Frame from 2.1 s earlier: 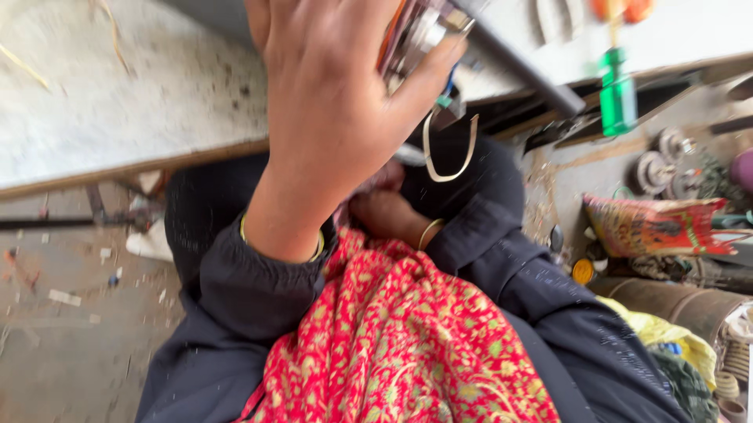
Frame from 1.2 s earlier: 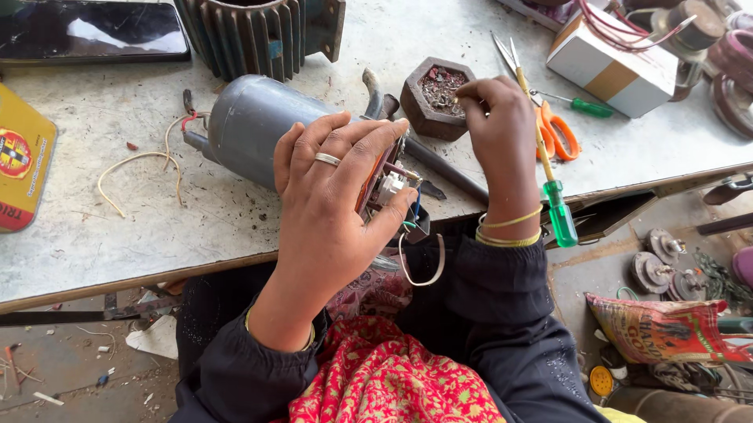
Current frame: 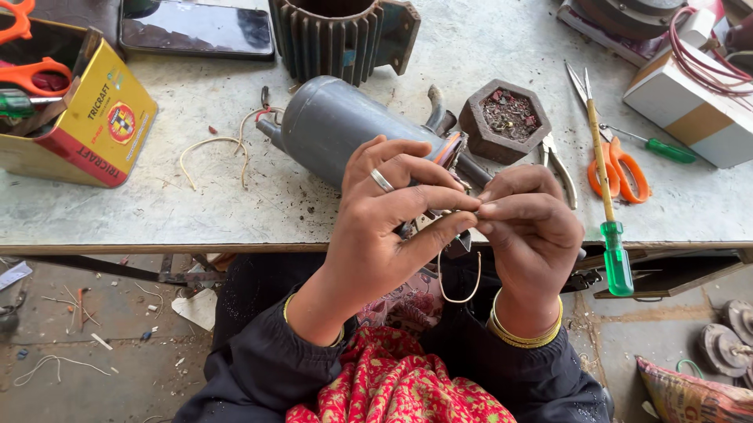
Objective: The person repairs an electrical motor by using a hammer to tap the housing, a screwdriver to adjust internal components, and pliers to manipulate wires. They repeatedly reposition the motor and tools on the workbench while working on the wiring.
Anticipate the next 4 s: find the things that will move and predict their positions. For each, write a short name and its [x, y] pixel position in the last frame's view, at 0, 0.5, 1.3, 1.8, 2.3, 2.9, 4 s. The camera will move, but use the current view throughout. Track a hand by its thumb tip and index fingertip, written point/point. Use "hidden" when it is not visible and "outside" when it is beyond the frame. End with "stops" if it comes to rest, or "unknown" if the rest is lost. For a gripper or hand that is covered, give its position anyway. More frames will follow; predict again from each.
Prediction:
grey cylindrical motor: [365, 140] [382, 143] [383, 136] [384, 135] [381, 136] stops
left hand: [469, 220]/[470, 200] [468, 211]/[465, 206] stops
right hand: [475, 221]/[488, 214] [593, 163]/[598, 162] [563, 165]/[557, 150] [526, 150]/[516, 106] [538, 152]/[525, 116] [551, 154]/[533, 118] [539, 157]/[529, 118]

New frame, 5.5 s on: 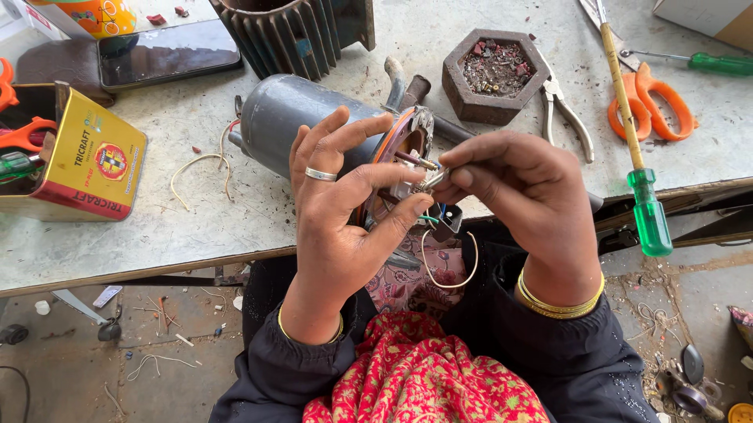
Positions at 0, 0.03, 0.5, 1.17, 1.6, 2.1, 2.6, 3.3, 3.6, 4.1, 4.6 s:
grey cylindrical motor: [327, 139] [326, 138] [313, 142] [352, 146] [354, 155] [342, 154] [335, 151] [333, 152] [333, 146] [351, 122] [356, 133]
left hand: [427, 203]/[415, 183] [426, 201]/[414, 184] [423, 200]/[412, 192] [451, 180]/[444, 174] [451, 191]/[448, 184] [448, 192]/[445, 185] [442, 189]/[442, 183] [424, 180]/[425, 153] [408, 168]/[402, 121] [410, 156]/[408, 113] [415, 159]/[414, 114]
right hand: [464, 174]/[453, 159] [463, 176]/[452, 161] [453, 196]/[451, 177] [563, 224]/[555, 218] [630, 180]/[634, 184] [608, 180]/[624, 180] [594, 198]/[600, 195] [526, 255]/[516, 252] [465, 209]/[467, 195] [462, 181]/[470, 166] [504, 293]/[493, 281]

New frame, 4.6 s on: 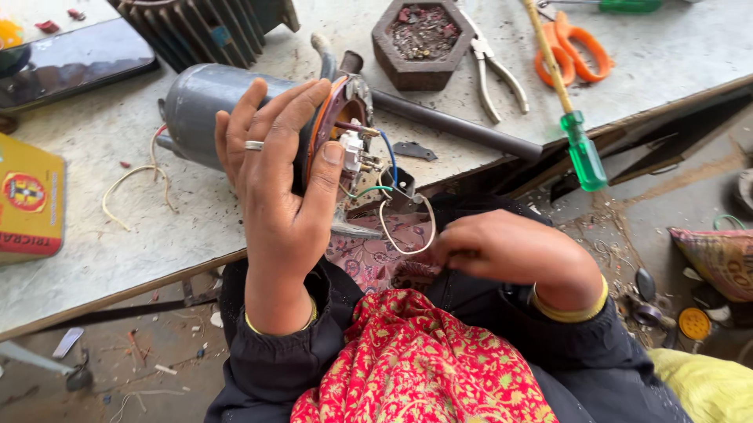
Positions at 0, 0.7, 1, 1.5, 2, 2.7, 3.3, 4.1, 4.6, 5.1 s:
grey cylindrical motor: [265, 123] [257, 136] [253, 143] [237, 146] [263, 144] [267, 119] [276, 123] [295, 134] [281, 144] [282, 142]
long screwdriver with green handle and yellow shaft: [555, 73] [555, 73] [555, 73] [555, 73] [555, 73] [555, 73] [555, 73] [584, 149] [513, 259] [511, 267]
black box capacitor with blue lead: [399, 188] [399, 188] [399, 188] [399, 188] [399, 188] [399, 188] [400, 184] [412, 201] [402, 211] [402, 211]
curved white wire: [411, 253] [411, 253] [411, 253] [411, 253] [411, 253] [411, 253] [413, 250] [414, 269] [405, 279] [405, 279]
left hand: [337, 142]/[325, 94] [344, 149]/[330, 100] [347, 156]/[332, 106] [340, 159]/[323, 105] [346, 149]/[327, 121] [336, 136]/[321, 119] [339, 140]/[321, 121] [354, 152]/[354, 101] [342, 161]/[344, 112] [341, 162]/[345, 112]
right hand: [462, 262]/[450, 253] [544, 150]/[560, 148] [546, 157]/[562, 153] [503, 154]/[519, 151] [425, 165]/[423, 143] [382, 152]/[387, 132] [442, 128]/[446, 102] [616, 247]/[627, 192] [593, 329]/[562, 316] [597, 332]/[566, 322]

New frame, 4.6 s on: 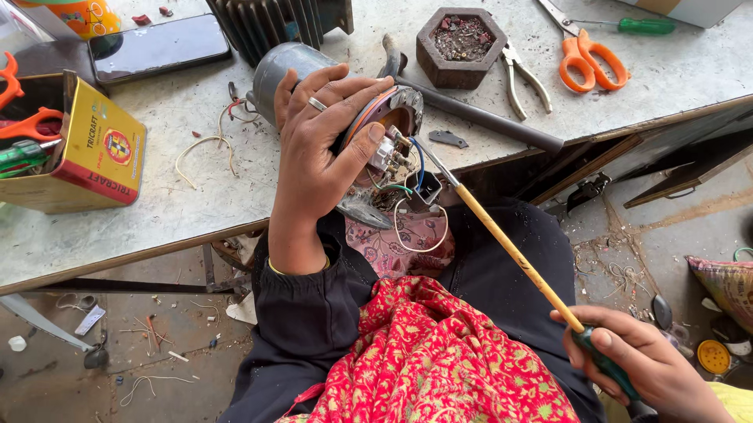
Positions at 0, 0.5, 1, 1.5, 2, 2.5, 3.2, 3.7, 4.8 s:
grey cylindrical motor: [332, 108] [333, 107] [332, 108] [334, 108] [335, 110] [334, 111] [325, 110] [318, 108] [308, 99]
long screwdriver with green handle and yellow shaft: [524, 264] [522, 273] [524, 271] [528, 267] [528, 267] [536, 268] [604, 247] [616, 145] [533, 69]
right hand: [598, 329]/[568, 318] [601, 334]/[572, 325] [605, 331]/[575, 323] [608, 327]/[577, 322] [609, 327]/[576, 323] [621, 330]/[586, 324] [714, 335]/[699, 284] [661, 224]/[681, 202] [404, 155]/[414, 140]

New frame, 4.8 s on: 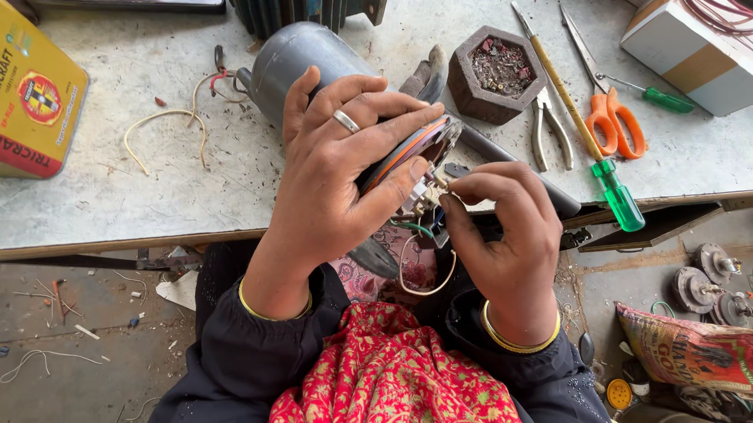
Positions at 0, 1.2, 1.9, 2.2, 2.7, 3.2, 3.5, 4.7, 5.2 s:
grey cylindrical motor: [346, 108] [356, 112] [355, 113] [356, 113] [356, 113] [358, 112] stops
black box capacitor with blue lead: [435, 228] [435, 228] [435, 228] [435, 228] [435, 228] [435, 228] [435, 228] [443, 230] [482, 236]
curved white wire: [426, 293] [426, 293] [426, 293] [426, 293] [426, 293] [426, 293] [426, 293] [426, 293] [464, 309]
right hand: [443, 198]/[463, 186] [443, 193]/[468, 185] [445, 196]/[470, 182] [451, 190]/[466, 184] [446, 193]/[472, 181] [446, 197]/[471, 182] [448, 189]/[467, 182] [456, 218]/[462, 195] [468, 229]/[485, 215]

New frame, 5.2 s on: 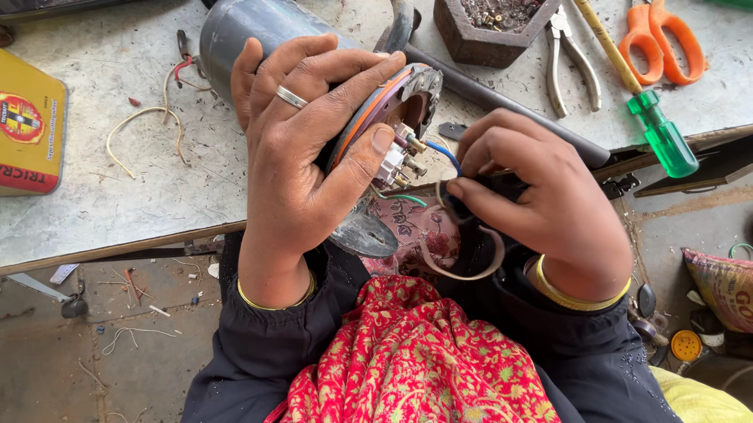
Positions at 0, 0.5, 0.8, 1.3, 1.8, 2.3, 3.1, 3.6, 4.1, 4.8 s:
black box capacitor with blue lead: [476, 197] [494, 230] [507, 232] [500, 170] [507, 141] [508, 138] [482, 155] stops
curved white wire: [465, 277] [473, 324] [488, 345] [414, 294] [397, 312] [461, 305] [437, 257] [500, 288] [565, 256] [580, 287]
left hand: [377, 130]/[388, 76] [434, 201]/[429, 118] [479, 287]/[511, 202] [497, 237]/[459, 182] [475, 224]/[458, 221] [473, 231]/[479, 219] [470, 196]/[470, 187] [472, 200]/[479, 188] [481, 216]/[480, 207] [466, 226]/[473, 207]
right hand: [454, 192]/[472, 175] [510, 215]/[473, 156] [565, 197]/[491, 148] [533, 176]/[508, 139] [550, 143]/[516, 120] [547, 134]/[537, 87] [494, 230]/[526, 215] [509, 228]/[532, 219] [536, 148]/[555, 154] [502, 189]/[508, 169]

